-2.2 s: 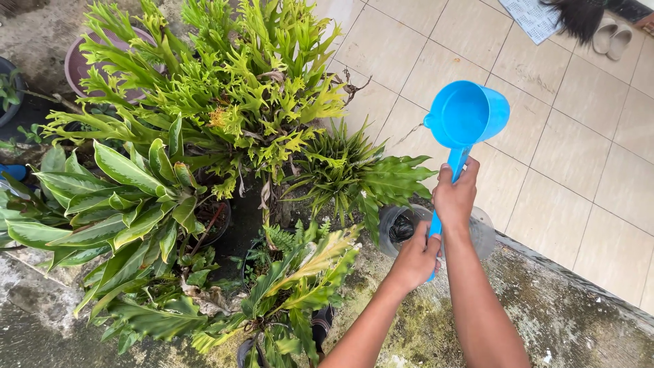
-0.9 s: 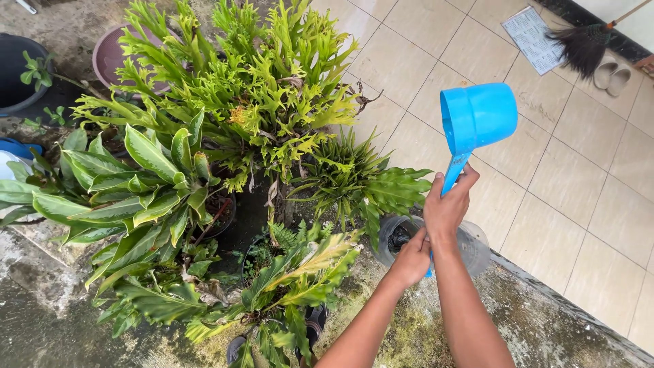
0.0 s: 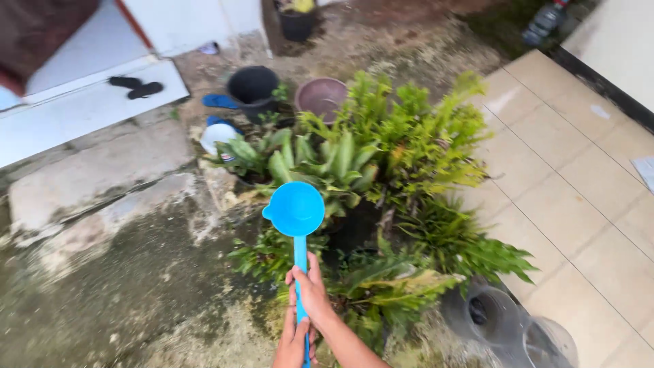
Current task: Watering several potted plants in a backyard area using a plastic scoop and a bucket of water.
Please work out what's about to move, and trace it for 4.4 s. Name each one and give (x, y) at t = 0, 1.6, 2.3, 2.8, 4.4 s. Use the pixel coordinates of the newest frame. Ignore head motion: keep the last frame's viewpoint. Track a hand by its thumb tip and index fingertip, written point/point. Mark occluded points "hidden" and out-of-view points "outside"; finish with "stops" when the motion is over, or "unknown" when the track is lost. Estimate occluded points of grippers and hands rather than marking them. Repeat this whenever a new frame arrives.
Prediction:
blue long-handled plastic scoop: (298, 227) outside outside outside outside
left hand: (305, 321)/(300, 299) outside outside outside outside
right hand: (295, 270)/(298, 253) outside outside outside outside

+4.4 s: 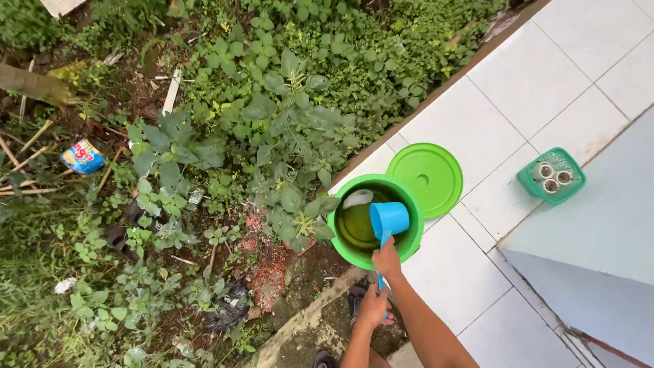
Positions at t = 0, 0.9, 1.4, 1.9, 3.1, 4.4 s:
blue long-handled plastic scoop: (387, 229) (378, 222) (382, 235) (311, 262) outside outside
left hand: (385, 289)/(385, 291) (411, 301)/(402, 291) unknown
right hand: (378, 250)/(386, 240) (383, 241)/(383, 242) (387, 266)/(381, 256) (326, 294)/(323, 291) outside outside

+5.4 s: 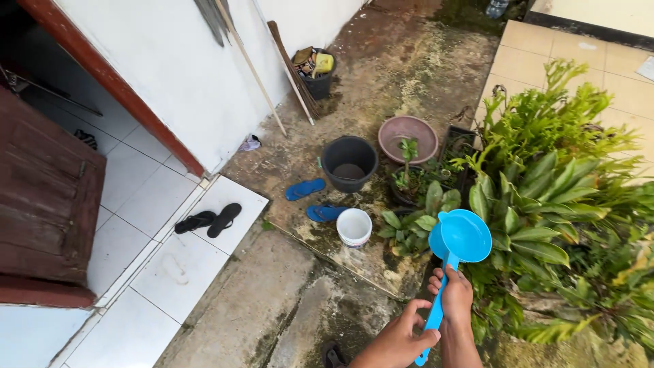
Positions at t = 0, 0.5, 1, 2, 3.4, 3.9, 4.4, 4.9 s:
blue long-handled plastic scoop: (457, 252) (399, 162) (382, 111) (384, 45) (467, 97) (470, 120) (478, 105) (482, 100)
left hand: (436, 335)/(430, 309) (355, 202)/(360, 197) (333, 136)/(340, 131) (333, 37)/(342, 39) (432, 62)/(442, 71) (435, 89)/(444, 97) (438, 82)/(449, 86) (447, 76)/(455, 82)
right hand: (450, 266)/(444, 268) (390, 180)/(386, 182) (369, 125)/(365, 127) (371, 60)/(367, 61) (450, 97)/(451, 104) (456, 116)/(456, 124) (465, 101)/(464, 109) (469, 100)/(468, 105)

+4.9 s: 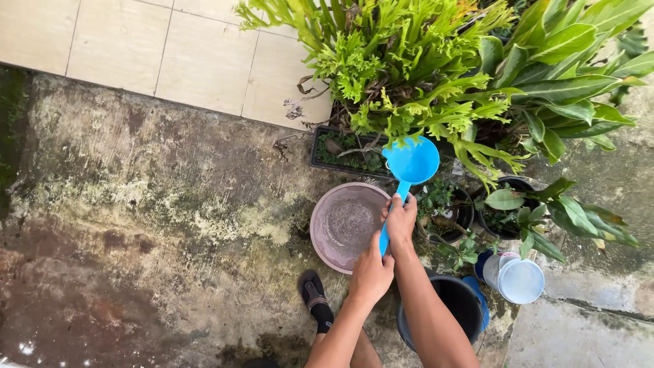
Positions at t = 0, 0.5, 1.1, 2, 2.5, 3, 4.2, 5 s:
blue long-handled plastic scoop: (409, 176) (488, 191) (512, 128) (488, 32) outside outside outside (488, 19)
left hand: (387, 260)/(379, 233) (451, 274)/(447, 247) (483, 226)/(473, 212) (435, 113)/(434, 108) (437, 86)/(435, 84) (450, 90)/(450, 82) (394, 55)/(403, 47) (408, 75)/(409, 71)
right hand: (398, 196)/(398, 192) (468, 212)/(467, 209) (482, 165)/(486, 155) (458, 69)/(467, 67) (467, 35)/(478, 35) (472, 40)/(484, 36) (450, 18)/(464, 17) (459, 47)/(477, 47)

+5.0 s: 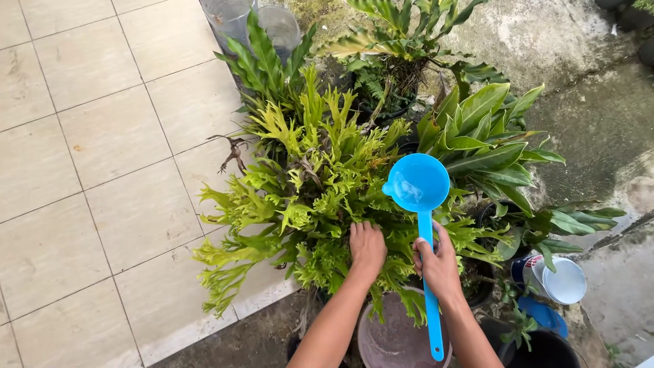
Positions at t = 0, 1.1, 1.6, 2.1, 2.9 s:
blue long-handled plastic scoop: (422, 202) (397, 208) (404, 216) (398, 195) (399, 242)
left hand: (375, 240)/(371, 233) (298, 274)/(307, 242) (304, 278)/(310, 251) (306, 280)/(312, 254) (368, 265)/(377, 255)
right hand: (421, 244)/(429, 223) (391, 246)/(405, 222) (400, 256)/(416, 232) (406, 244)/(413, 219) (398, 287)/(404, 260)

